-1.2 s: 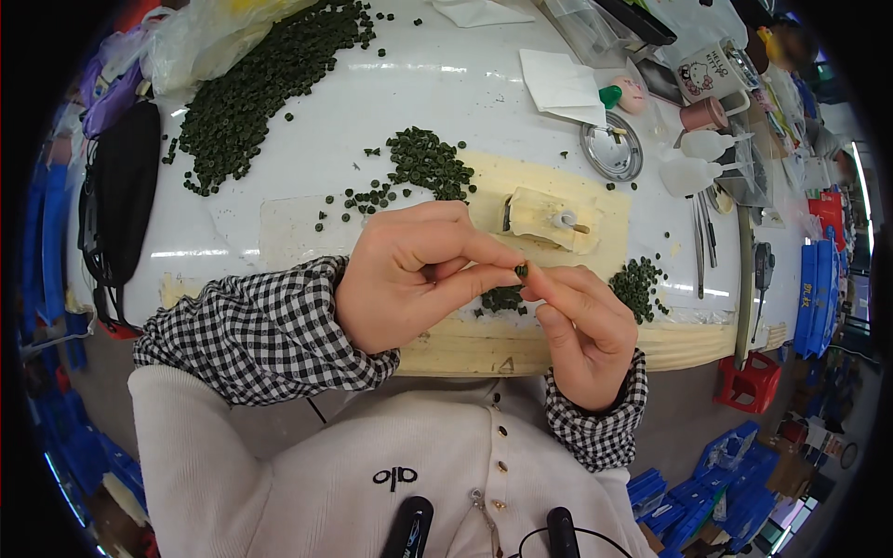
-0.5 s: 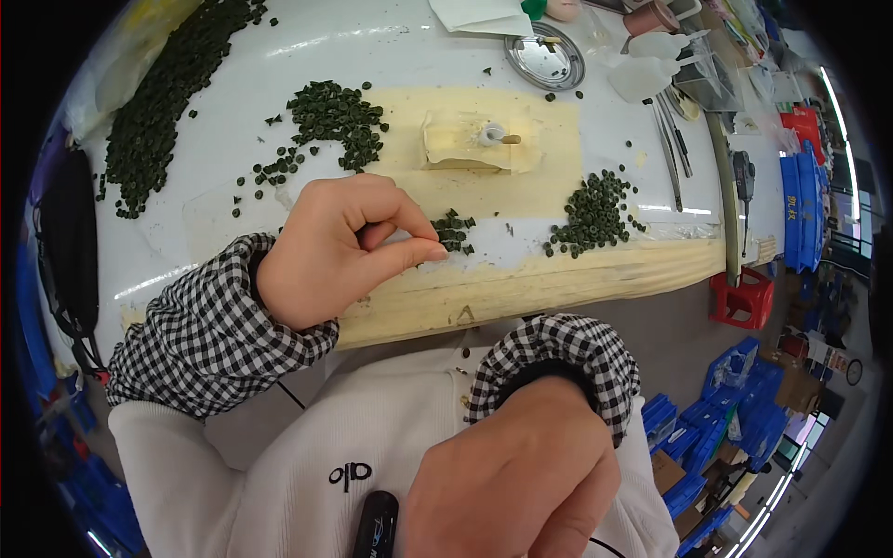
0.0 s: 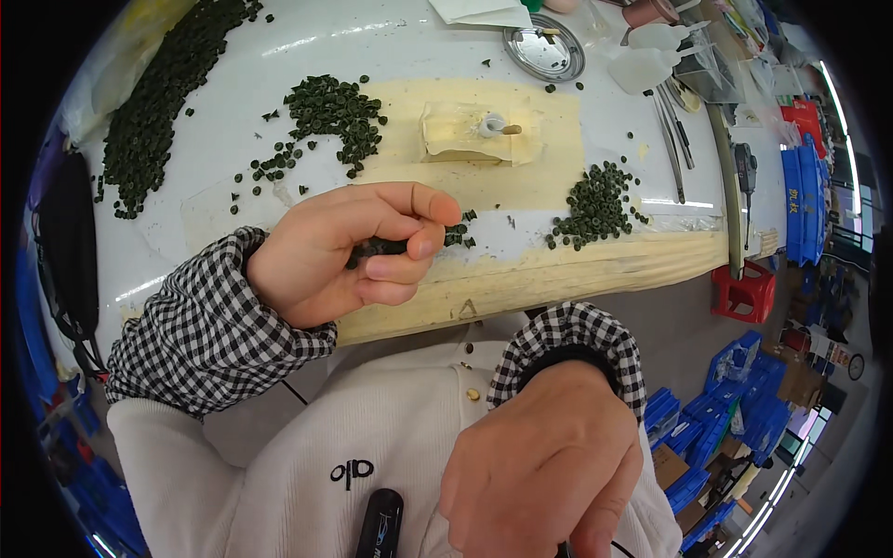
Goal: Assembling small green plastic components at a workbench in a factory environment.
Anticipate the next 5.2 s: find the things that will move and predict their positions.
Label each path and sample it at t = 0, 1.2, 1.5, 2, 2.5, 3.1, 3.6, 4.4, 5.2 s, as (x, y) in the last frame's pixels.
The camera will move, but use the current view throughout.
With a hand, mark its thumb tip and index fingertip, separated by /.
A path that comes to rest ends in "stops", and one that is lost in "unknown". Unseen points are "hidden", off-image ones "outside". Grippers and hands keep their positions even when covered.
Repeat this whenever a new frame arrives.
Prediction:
small dark green plastic cap: hidden (436, 222) (440, 222) (447, 223) (448, 220) (451, 229) (452, 229) (456, 232) (454, 244)
small green plastic insert: hidden (534, 216) (523, 223) (500, 237) (498, 233) (493, 226) (490, 236) (485, 237) (459, 247)
handful of dark green plastic parts: (378, 248) hidden hidden (387, 213) (386, 211) (383, 215) (385, 216) (385, 217) (380, 225)
left hand: (418, 212)/(445, 217) (416, 200)/(457, 220) (413, 207)/(457, 213) (415, 215)/(449, 211) (415, 214)/(448, 208) (421, 230)/(439, 218) (421, 231)/(440, 218) (425, 245)/(432, 225) (433, 247)/(435, 237)
right hand: outside (535, 220)/(544, 210) (501, 246)/(494, 221) (509, 244)/(497, 221) (504, 246)/(486, 216) (499, 237)/(486, 215) (494, 250)/(486, 221) (489, 260)/(480, 226) (458, 266)/(457, 235)

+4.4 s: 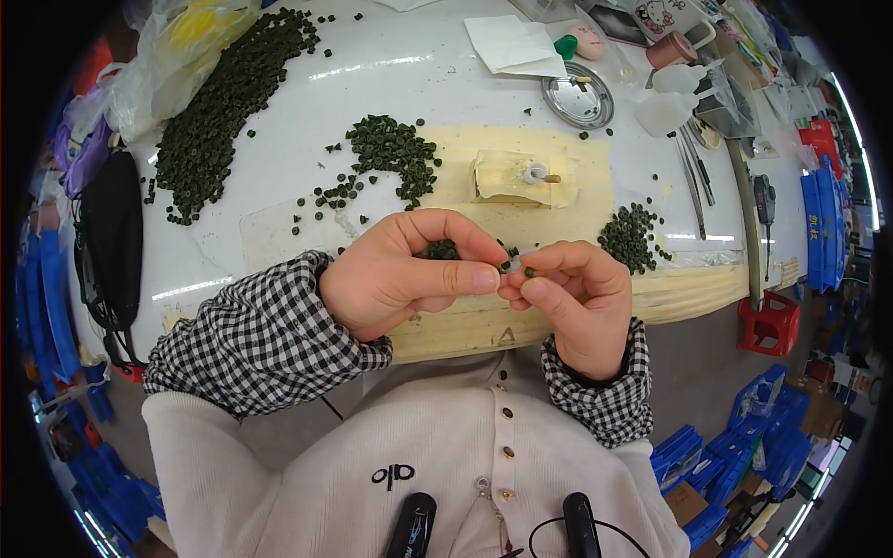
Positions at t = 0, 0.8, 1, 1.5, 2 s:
small dark green plastic cap: (504, 266) (501, 277) (505, 274) (497, 242) (494, 244)
small green plastic insert: (529, 272) (505, 279) (508, 276) (499, 243) (495, 244)
handful of dark green plastic parts: (442, 250) (437, 256) (429, 251) (401, 236) (397, 244)
left hand: (477, 277)/(483, 260) (483, 279)/(485, 270) (486, 272)/(493, 269) (474, 253)/(479, 240) (469, 260)/(478, 237)
right hand: (531, 292)/(525, 262) (503, 297)/(505, 269) (505, 293)/(508, 264) (505, 283)/(507, 243) (505, 281)/(502, 244)

